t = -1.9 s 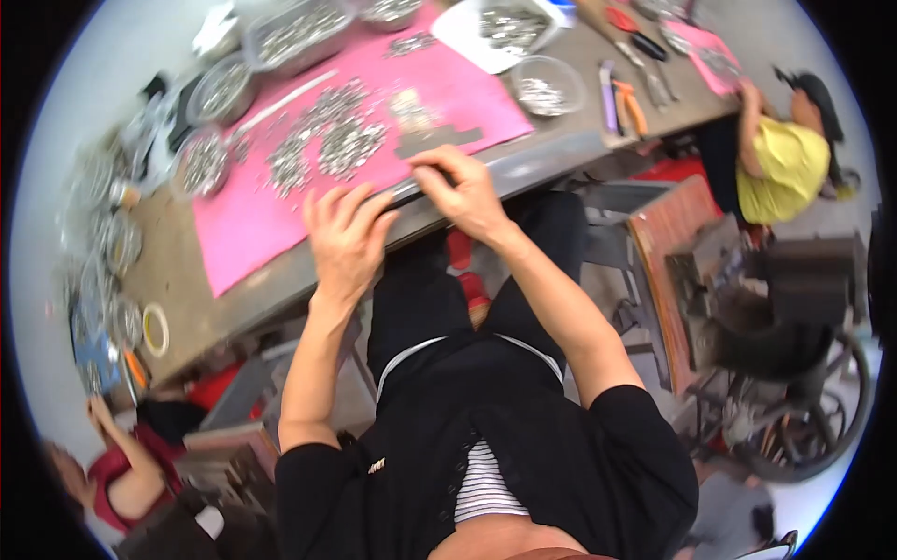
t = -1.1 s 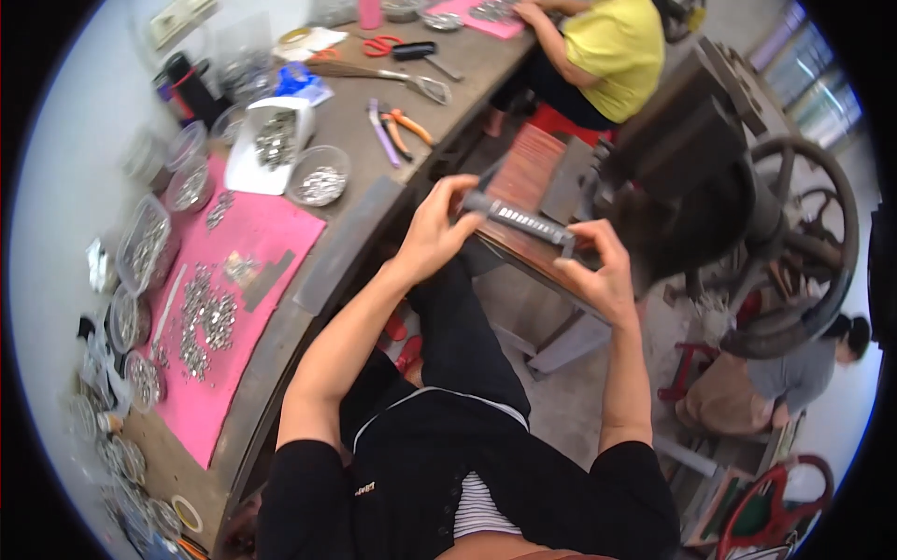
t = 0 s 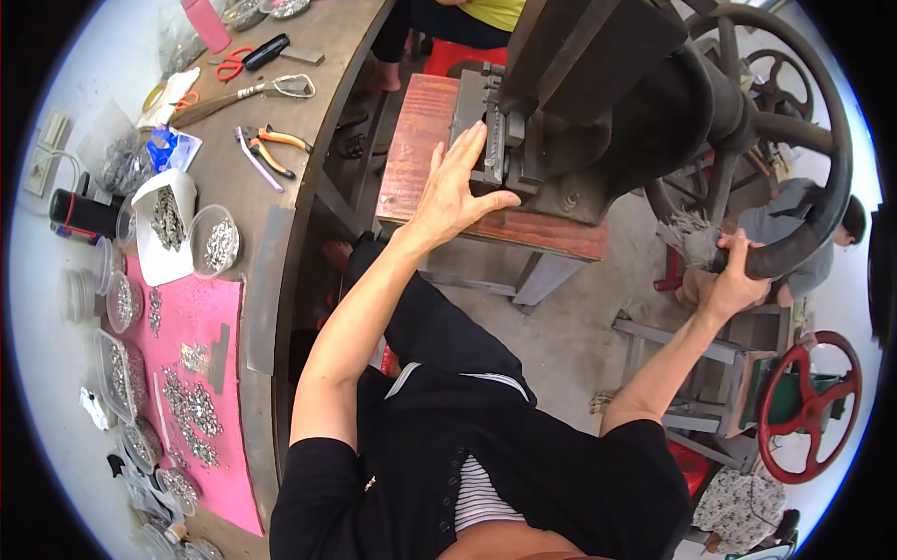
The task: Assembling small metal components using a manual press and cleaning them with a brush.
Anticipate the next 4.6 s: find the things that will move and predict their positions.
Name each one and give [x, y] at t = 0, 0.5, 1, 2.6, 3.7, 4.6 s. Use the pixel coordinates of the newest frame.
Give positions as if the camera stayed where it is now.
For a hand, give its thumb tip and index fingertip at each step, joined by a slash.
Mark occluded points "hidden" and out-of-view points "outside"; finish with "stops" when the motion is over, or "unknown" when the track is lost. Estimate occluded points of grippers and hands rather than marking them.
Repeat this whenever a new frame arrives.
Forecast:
dark hinged metal jig: [493, 143] [503, 138] [500, 135] [496, 160] [222, 437] [224, 450]
large black press handwheel: [753, 140] [750, 140] [746, 136] [733, 129] [731, 161] [731, 161]
left hand: [516, 201]/[479, 124] [527, 188]/[499, 114] [528, 182]/[499, 111] [493, 170]/[490, 146] [254, 409]/[237, 405] [252, 435]/[235, 436]
right hand: [740, 228]/[745, 236] [830, 152]/[822, 161] [812, 196]/[810, 200] unknown

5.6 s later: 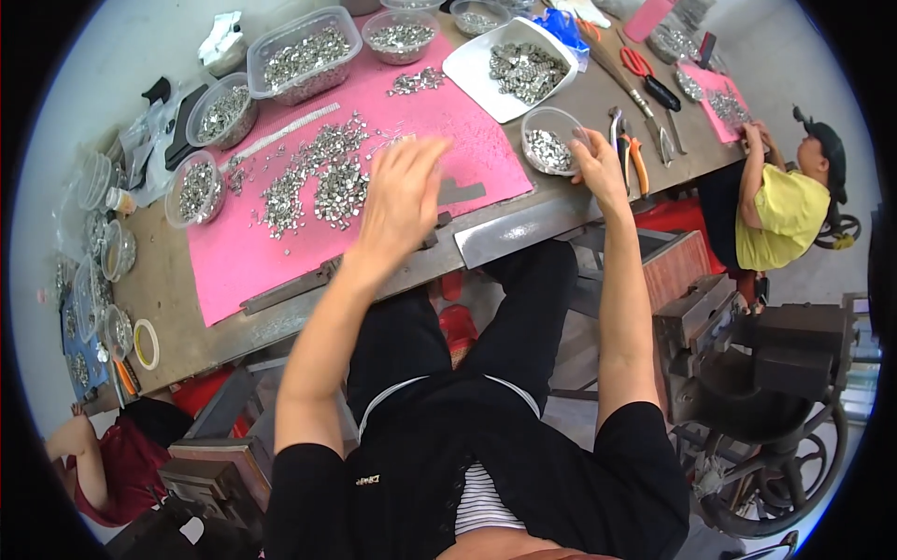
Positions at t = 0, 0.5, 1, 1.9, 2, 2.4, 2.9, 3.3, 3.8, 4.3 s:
clear round tub of bright silver pieces: [552, 143] [540, 144] [424, 210] [398, 284] [399, 283] [409, 285] [420, 294] stops
purple and white toothbrush: [614, 132] [614, 132] [605, 148] [540, 156] [497, 159] [469, 159] [553, 171] [500, 150] [566, 179] [504, 167]
left hand: [442, 172]/[445, 141] [484, 151]/[460, 102] [397, 211]/[408, 180] [360, 288]/[370, 251] [362, 288]/[371, 250] [377, 297]/[378, 251] [380, 310]/[386, 259] stops
right hand: [571, 140]/[573, 129] [566, 141]/[561, 131] [613, 159]/[624, 150] [548, 180]/[548, 156] [514, 187]/[510, 160] [483, 177]/[475, 156] [553, 184]/[555, 169] [503, 168]/[503, 153] [565, 192]/[565, 179] [515, 194]/[513, 174]

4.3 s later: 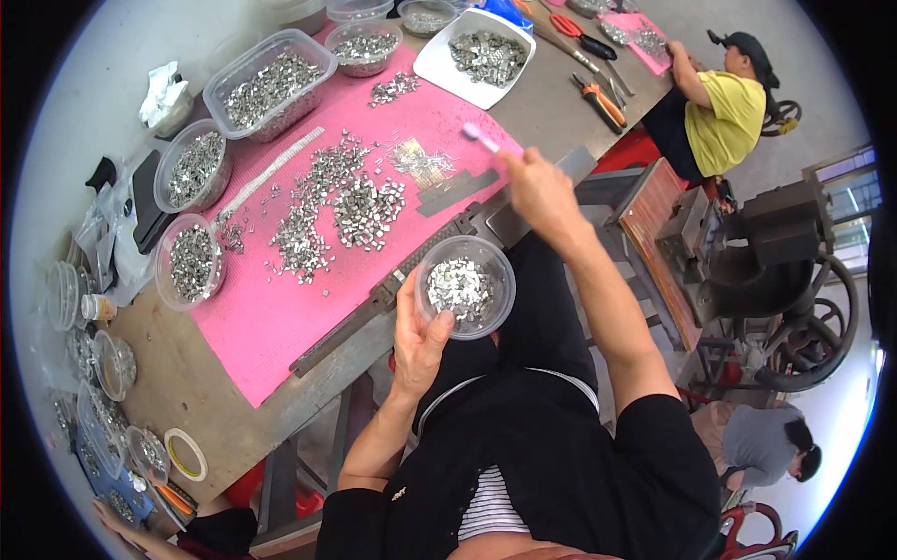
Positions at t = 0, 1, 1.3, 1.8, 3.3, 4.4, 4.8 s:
purple and white toothbrush: [498, 150] [498, 146] [504, 146] [502, 146] [516, 132] [506, 169] [559, 133]
right hand: [518, 171]/[509, 154] [515, 160]/[505, 150] [533, 162]/[517, 145] [525, 160]/[515, 150] [533, 156]/[526, 144] [538, 183]/[529, 167] [563, 162]/[554, 146]

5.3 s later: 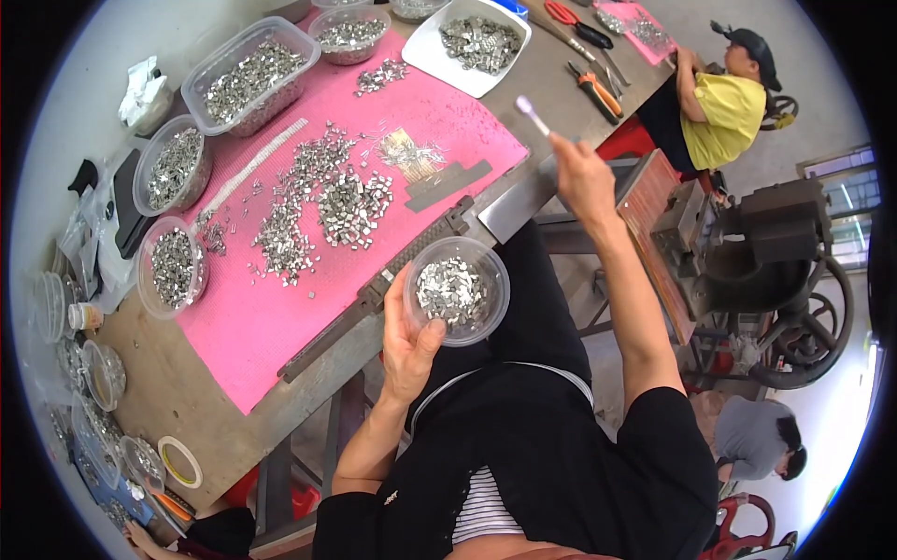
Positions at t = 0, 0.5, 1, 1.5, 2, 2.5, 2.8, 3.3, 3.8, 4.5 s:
clear round tub of bright silver pieces: [455, 290] [455, 289] [454, 288] [454, 287] [453, 287] [454, 288] [459, 286] [492, 290] [574, 180] [532, 100]
purple and white toothbrush: [544, 130] [556, 155] [527, 142] [524, 139] [531, 118] [537, 127] [483, 136] [481, 119] [545, 88] [552, 87]
right hand: [554, 161]/[543, 143] [564, 184]/[555, 164] [546, 170]/[536, 153] [547, 167]/[533, 148] [551, 147]/[541, 132] [545, 147]/[538, 136] [510, 155]/[500, 141] [507, 136]/[497, 127] [561, 113]/[554, 97] [563, 114]/[559, 107]

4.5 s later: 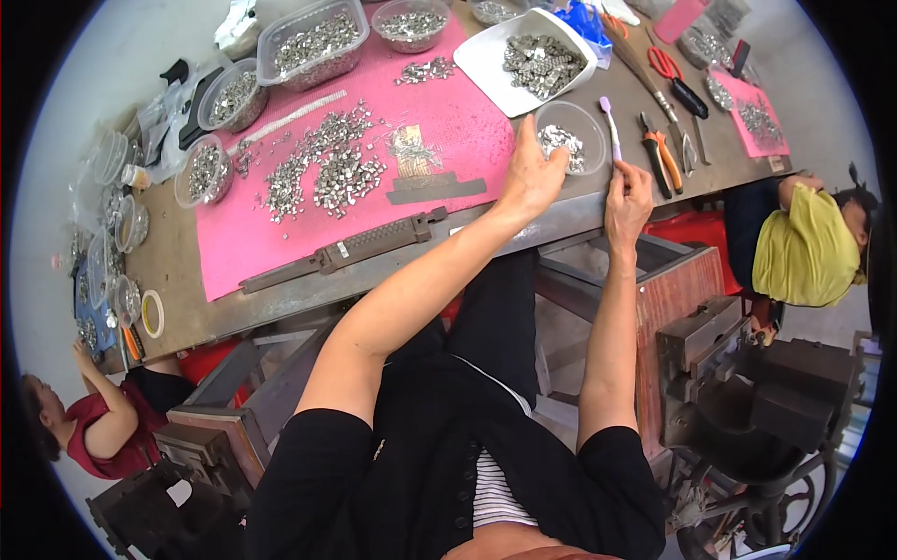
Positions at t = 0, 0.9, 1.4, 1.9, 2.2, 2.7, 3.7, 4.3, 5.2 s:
purple and white toothbrush: [614, 137] [582, 134] stops
clear round tub of grey metal pieces: [411, 24] [422, 33] [435, 37] [461, 154] [449, 155] [458, 181] [491, 99] [485, 104] [498, 55]
left hand: [562, 151]/[529, 113] [375, 139]/[370, 111] [389, 82]/[364, 70] [417, 138]/[442, 128] [392, 140]/[423, 117] [395, 152]/[419, 125] [494, 172]/[428, 91] [497, 169]/[436, 100] [496, 161]/[436, 98]
right hand: [617, 171]/[617, 162] [448, 21]/[452, 34] [474, 23]/[470, 36] [513, 111]/[490, 107] [513, 128]/[487, 115] [516, 147]/[493, 128] [535, 64]/[525, 54] [515, 69]/[512, 54] [545, 32]/[519, 35]

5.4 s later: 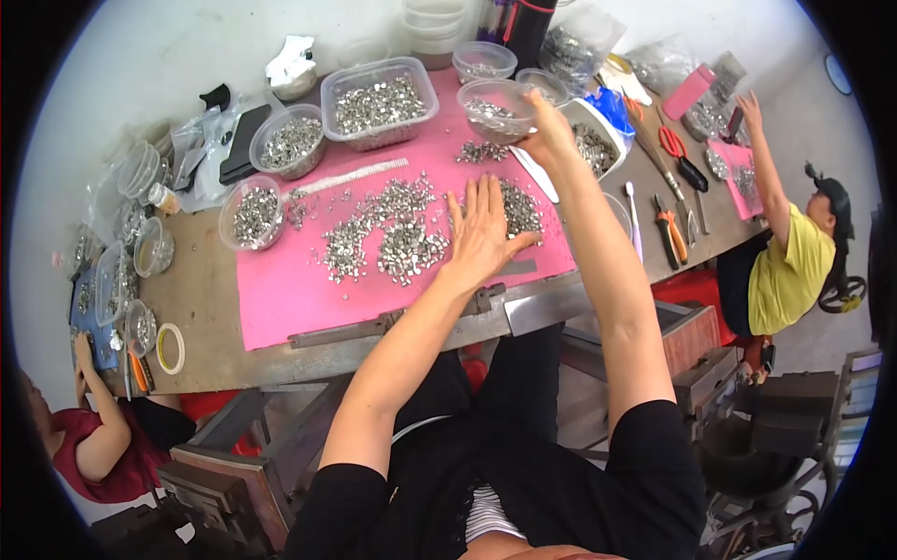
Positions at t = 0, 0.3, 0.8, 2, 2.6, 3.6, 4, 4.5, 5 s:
clear round tub of grey metal pieces: [496, 111] [471, 100] [477, 108] [477, 108] [477, 108] hidden hidden hidden hidden
left hand: [537, 239]/[489, 177] [532, 239]/[492, 181] [529, 229]/[490, 174] [487, 263]/[486, 230] [490, 264]/[494, 248] [500, 238]/[500, 235] [453, 297]/[453, 292] stops
right hand: [535, 89]/[518, 92] [496, 76]/[493, 85] [576, 196]/[576, 185] [563, 212]/[570, 214] [610, 200]/[613, 199] [601, 207]/[604, 204] [531, 255]/[532, 247] stops

